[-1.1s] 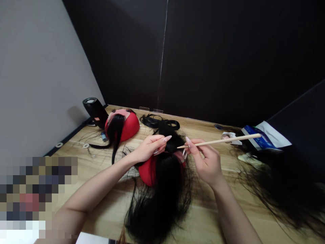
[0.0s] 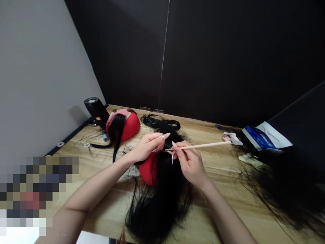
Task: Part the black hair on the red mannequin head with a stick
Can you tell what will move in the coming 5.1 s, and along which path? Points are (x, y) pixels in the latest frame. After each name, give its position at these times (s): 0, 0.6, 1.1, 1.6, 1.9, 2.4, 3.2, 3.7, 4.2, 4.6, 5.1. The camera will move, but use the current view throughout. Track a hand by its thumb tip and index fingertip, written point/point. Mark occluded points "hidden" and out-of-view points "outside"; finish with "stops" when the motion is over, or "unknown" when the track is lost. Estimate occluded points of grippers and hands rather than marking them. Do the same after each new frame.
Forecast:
long wooden stick: (198, 146) (201, 136) (207, 137) (223, 135) (259, 134) (234, 146) (205, 159) (186, 165) (202, 150) (189, 165) (187, 162)
thin lock of black hair: (152, 150) (154, 152) (153, 153) (146, 148) (142, 148) (142, 149) (152, 157) (157, 155) (140, 154) (159, 153) (158, 154)
left hand: (166, 137)/(157, 149) (169, 138)/(159, 150) (169, 140)/(160, 152) (162, 131)/(154, 146) (158, 125)/(151, 141) (158, 129)/(150, 145) (168, 145)/(170, 154) (172, 146)/(166, 155) (156, 128)/(149, 141) (172, 146)/(174, 151) (171, 147)/(168, 155)
right hand: (176, 149)/(171, 151) (181, 143)/(181, 146) (186, 141)/(183, 146) (195, 138)/(193, 144) (219, 134)/(214, 141) unknown

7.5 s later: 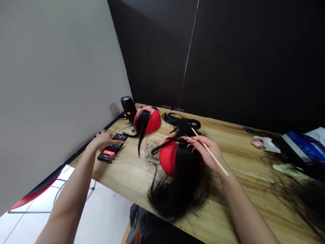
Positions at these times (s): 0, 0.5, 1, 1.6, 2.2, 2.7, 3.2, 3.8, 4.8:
long wooden stick: (210, 152) (214, 155) (226, 152) (232, 145) (251, 145) (217, 133) (219, 133) (219, 135) (215, 129)
thin lock of black hair: (169, 142) (181, 141) (185, 138) (166, 131) (178, 153) stops
left hand: (125, 140)/(113, 140) (200, 151)/(193, 139) (201, 137)/(196, 142) (185, 113)/(178, 122) (191, 157)/(186, 160) (189, 161)/(183, 164) stops
right hand: (190, 140)/(186, 140) (197, 141)/(192, 141) (206, 136)/(199, 137) (216, 130)/(210, 127) (214, 130)/(212, 132) (195, 135)/(196, 141) (196, 135)/(197, 141) (197, 136)/(195, 141) (194, 135)/(192, 141)

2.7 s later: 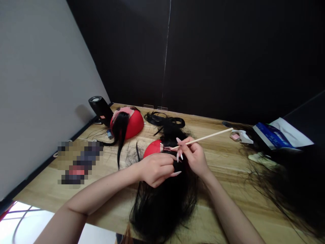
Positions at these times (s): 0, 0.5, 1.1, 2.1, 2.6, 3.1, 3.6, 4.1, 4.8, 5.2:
long wooden stick: (202, 138) (203, 137) (204, 138) (199, 133) (195, 129) (192, 127) (191, 126) (188, 125) stops
right hand: (179, 142)/(181, 148) (180, 141)/(181, 147) (181, 141)/(179, 147) (178, 140)/(177, 147) (176, 138)/(176, 145) (175, 138)/(174, 144) stops

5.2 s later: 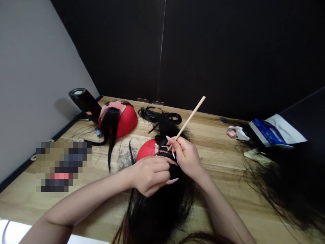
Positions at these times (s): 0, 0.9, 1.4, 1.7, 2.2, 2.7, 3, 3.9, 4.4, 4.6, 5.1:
long wooden stick: (186, 123) (196, 130) (202, 138) (201, 137) (199, 138) (196, 139) (195, 139) (196, 140) (196, 139) (196, 138) (194, 136)
thin lock of black hair: (155, 169) (155, 168) (150, 150) (151, 152) (151, 153) (150, 154) (149, 157) (144, 155) stops
left hand: (170, 181)/(162, 186) (169, 181)/(161, 186) (168, 150)/(160, 154) (171, 153)/(165, 153) (169, 155)/(165, 154) (166, 155)/(163, 156) (171, 160)/(162, 163) (164, 131)/(155, 145) stops
right hand: (171, 140)/(168, 146) (178, 139)/(174, 142) (184, 140)/(180, 144) (187, 138)/(182, 144) (187, 138)/(182, 143) (188, 138)/(184, 143) (187, 137)/(184, 143) (187, 137)/(182, 144) (187, 138)/(182, 144) (186, 137)/(181, 144) (183, 136)/(180, 144)

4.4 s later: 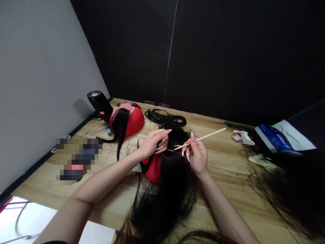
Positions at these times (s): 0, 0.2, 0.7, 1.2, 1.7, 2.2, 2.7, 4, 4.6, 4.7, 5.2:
long wooden stick: (200, 139) (200, 138) (198, 137) (199, 136) (199, 135) (200, 135) (207, 138) (207, 138) (212, 139) (213, 139) (228, 140)
left hand: (171, 131)/(163, 143) (171, 131)/(163, 143) (171, 131)/(163, 142) (171, 131)/(163, 142) (172, 131)/(164, 143) (171, 132)/(164, 142) (167, 130)/(161, 142) (172, 135)/(164, 147) (170, 133)/(162, 146) (170, 133)/(162, 145) (164, 125)/(157, 140)
right hand: (191, 137)/(187, 144) (191, 137)/(186, 143) (188, 136)/(185, 144) (188, 136)/(185, 143) (188, 135)/(185, 144) (190, 135)/(186, 143) (190, 140)/(184, 144) (190, 138)/(187, 144) (197, 138)/(190, 145) (198, 138)/(191, 146) (205, 139)/(197, 146)

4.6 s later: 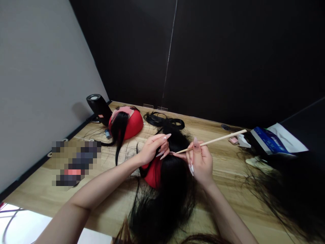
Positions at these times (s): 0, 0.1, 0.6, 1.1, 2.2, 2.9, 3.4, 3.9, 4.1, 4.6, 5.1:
long wooden stick: (210, 142) (210, 142) (224, 144) (274, 152) (272, 144) (204, 144) (204, 142) (199, 137) (199, 137) (200, 137) (199, 140)
thin lock of black hair: (152, 155) (152, 154) (148, 152) (134, 142) (162, 172) (161, 170) (161, 170) (161, 170) (162, 170) (161, 170) (154, 153)
left hand: (169, 136)/(161, 149) (169, 136)/(161, 149) (163, 129)/(157, 143) (145, 114)/(139, 131) (179, 183)/(173, 191) (179, 182)/(172, 188) (178, 181)/(173, 186) (178, 182)/(173, 187) (179, 181)/(172, 187) (179, 182)/(172, 187) (171, 152)/(164, 158)
right hand: (196, 141)/(189, 148) (196, 142)/(189, 149) (203, 142)/(195, 149) (262, 145)/(236, 151) (237, 136)/(229, 141) (188, 144)/(185, 150) (187, 142)/(185, 149) (184, 140)/(183, 146) (184, 138)/(184, 146) (187, 138)/(185, 146) (192, 138)/(186, 146)

